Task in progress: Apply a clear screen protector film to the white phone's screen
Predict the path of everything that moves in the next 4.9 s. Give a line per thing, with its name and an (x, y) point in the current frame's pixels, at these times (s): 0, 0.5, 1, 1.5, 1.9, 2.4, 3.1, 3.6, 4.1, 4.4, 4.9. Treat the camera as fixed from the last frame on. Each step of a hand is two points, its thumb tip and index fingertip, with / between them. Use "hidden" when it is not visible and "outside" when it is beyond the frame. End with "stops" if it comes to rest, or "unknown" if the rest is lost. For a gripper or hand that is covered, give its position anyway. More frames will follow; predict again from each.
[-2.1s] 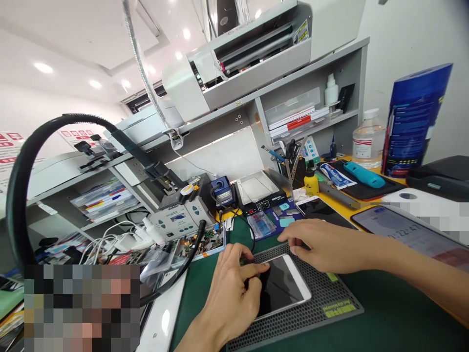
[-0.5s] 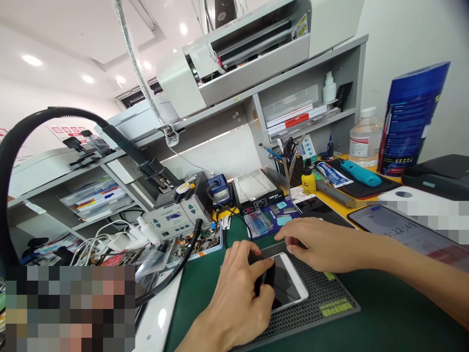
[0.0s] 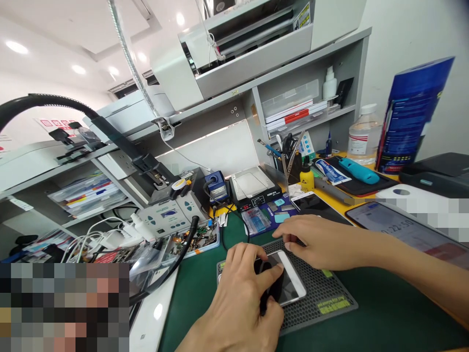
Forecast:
left hand: (269, 301)/(287, 277) (271, 313)/(295, 295) (275, 310)/(300, 298) (272, 318)/(308, 293) (269, 295)/(298, 278) (262, 282)/(283, 261) (271, 277)/(284, 255) (280, 288)/(289, 268) (282, 304)/(301, 279) (288, 307)/(305, 293) (230, 263)/(232, 261)

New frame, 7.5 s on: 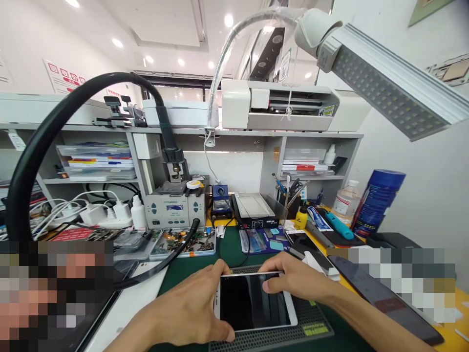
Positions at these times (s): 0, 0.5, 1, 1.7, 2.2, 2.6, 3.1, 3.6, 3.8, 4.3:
white smartphone: (254, 301) (255, 301) (255, 301) (240, 262) (223, 263) (230, 275) (236, 282) (240, 283) (240, 280) (232, 284)
small white cleaning wipe: (312, 260) (312, 260) (312, 260) (312, 260) (312, 260) (312, 260) (310, 264) (295, 244) (264, 241) (239, 246)
left hand: (229, 339)/(226, 294) (230, 337)/(227, 293) (230, 340)/(226, 293) (245, 251)/(242, 253) (241, 239)/(238, 244) (247, 252)/(242, 258) (247, 251)/(244, 254) (249, 255)/(248, 264) (249, 257)/(251, 263) (234, 241)/(237, 245)
right hand: (263, 290)/(263, 292) (261, 282)/(267, 294) (258, 274)/(271, 293) (265, 262)/(263, 261) (303, 237)/(322, 252) (318, 272)/(328, 272) (313, 269)/(325, 267) (294, 244)/(300, 246) (262, 236)/(264, 241) (237, 240)/(253, 248)

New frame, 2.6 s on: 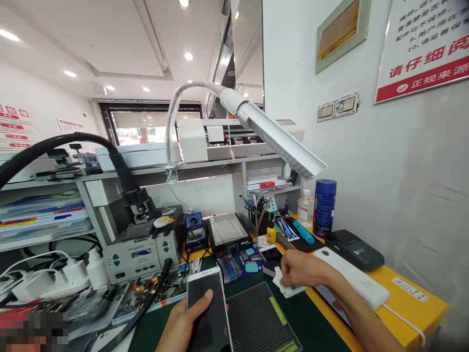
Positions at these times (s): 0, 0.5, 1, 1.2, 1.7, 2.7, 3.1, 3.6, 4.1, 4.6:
white smartphone: (209, 313) (205, 324) (206, 327) (205, 324) (193, 331) (174, 301) (174, 298) (175, 303) (189, 313) (196, 329)
small white cleaning wipe: (280, 279) (280, 279) (259, 266) (229, 273) (207, 284) (199, 314) (184, 338) (194, 325) (202, 312) (215, 283)
left hand: (217, 287)/(215, 294) (212, 289)/(214, 290) (213, 294)/(218, 300) (213, 297)/(220, 299) (198, 283)/(205, 283) (168, 265)/(187, 271) (163, 268)/(186, 267) (164, 265)/(191, 270) (186, 269)/(197, 272) (204, 280)/(222, 308)
right hand: (285, 287)/(292, 285) (281, 285)/(291, 279) (255, 268)/(264, 267) (224, 270)/(230, 272) (202, 279)/(221, 282) (192, 309)/(210, 342) (175, 338)/outside (187, 324)/outside (196, 307)/(224, 322) (210, 282)/(217, 284)

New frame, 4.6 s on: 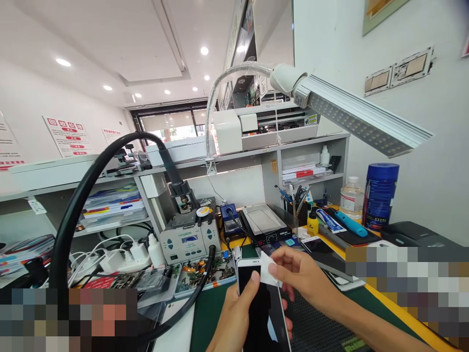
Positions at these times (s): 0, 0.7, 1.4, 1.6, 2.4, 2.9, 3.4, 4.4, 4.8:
white smartphone: (262, 311) (257, 304) (271, 307) (278, 312) (264, 301) (246, 287) (240, 285) (261, 306) (261, 308)
small white cleaning wipe: (270, 270) (274, 261) (276, 269) (274, 267) (247, 307) (237, 337) (255, 324) (275, 252) (273, 261)
left hand: (263, 266)/(283, 295) (245, 264)/(285, 293) (259, 269)/(297, 309) (263, 274)/(304, 318) (241, 256)/(275, 266) (230, 256)/(257, 252) (222, 255)/(254, 260) (242, 262)/(287, 286) (241, 263)/(284, 285)
right hand: (268, 268)/(271, 271) (273, 255)/(270, 274) (272, 261)/(288, 272) (269, 263)/(282, 275) (248, 313)/(263, 242) (243, 340)/(255, 253) (256, 319)/(249, 265) (276, 248)/(273, 266) (272, 258)/(271, 266)

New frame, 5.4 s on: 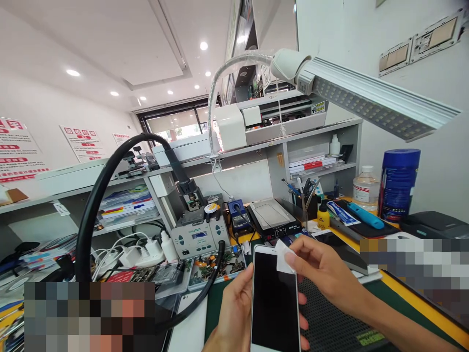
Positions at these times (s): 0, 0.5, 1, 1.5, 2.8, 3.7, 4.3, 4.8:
white smartphone: (275, 301) (282, 308) (281, 305) (283, 296) (241, 272) (233, 264) stops
small white cleaning wipe: (285, 257) (284, 262) (282, 258) (282, 259) (251, 294) (250, 278) (247, 290) (239, 302)
left hand: (255, 262)/(305, 290) (263, 268)/(316, 329) (263, 267)/(312, 324) (265, 266)/(310, 315) (225, 244)/(251, 247) (212, 246)/(245, 246) (211, 250)/(241, 246) (210, 251)/(243, 248)
right hand: (286, 255)/(292, 266) (281, 258)/(285, 270) (281, 254)/(290, 270) (280, 258)/(293, 269) (248, 291)/(260, 312) (245, 279)/(247, 293) (242, 291)/(247, 301) (232, 306)/(240, 283)

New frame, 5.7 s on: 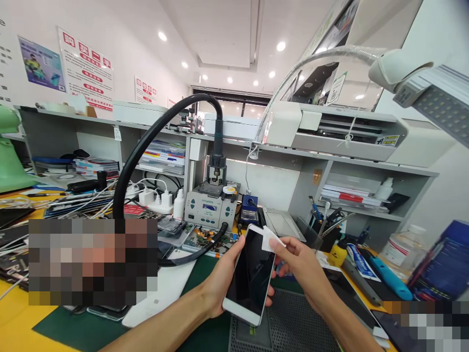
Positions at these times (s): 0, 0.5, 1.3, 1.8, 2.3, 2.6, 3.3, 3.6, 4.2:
white smartphone: (251, 274) (251, 271) (258, 294) (256, 294) (258, 294) (255, 294) (257, 296) (258, 303) (252, 284)
small white cleaning wipe: (270, 242) (264, 245) (270, 244) (268, 271) (274, 252) (281, 261) (265, 274) (262, 260) (259, 252)
left hand: (243, 234)/(276, 270) (242, 233)/(273, 270) (252, 245)/(286, 313) (251, 245)/(282, 309) (254, 245)/(284, 314) (251, 244)/(281, 308) (255, 245)/(282, 303) (255, 246)/(291, 316) (245, 233)/(277, 272)
right hand: (270, 239)/(272, 249) (265, 245)/(267, 261) (273, 242)/(271, 260) (269, 268)/(261, 253) (274, 247)/(261, 257) (280, 262)/(264, 250) (264, 276)/(268, 267) (261, 255)/(276, 269) (257, 254)/(259, 253)

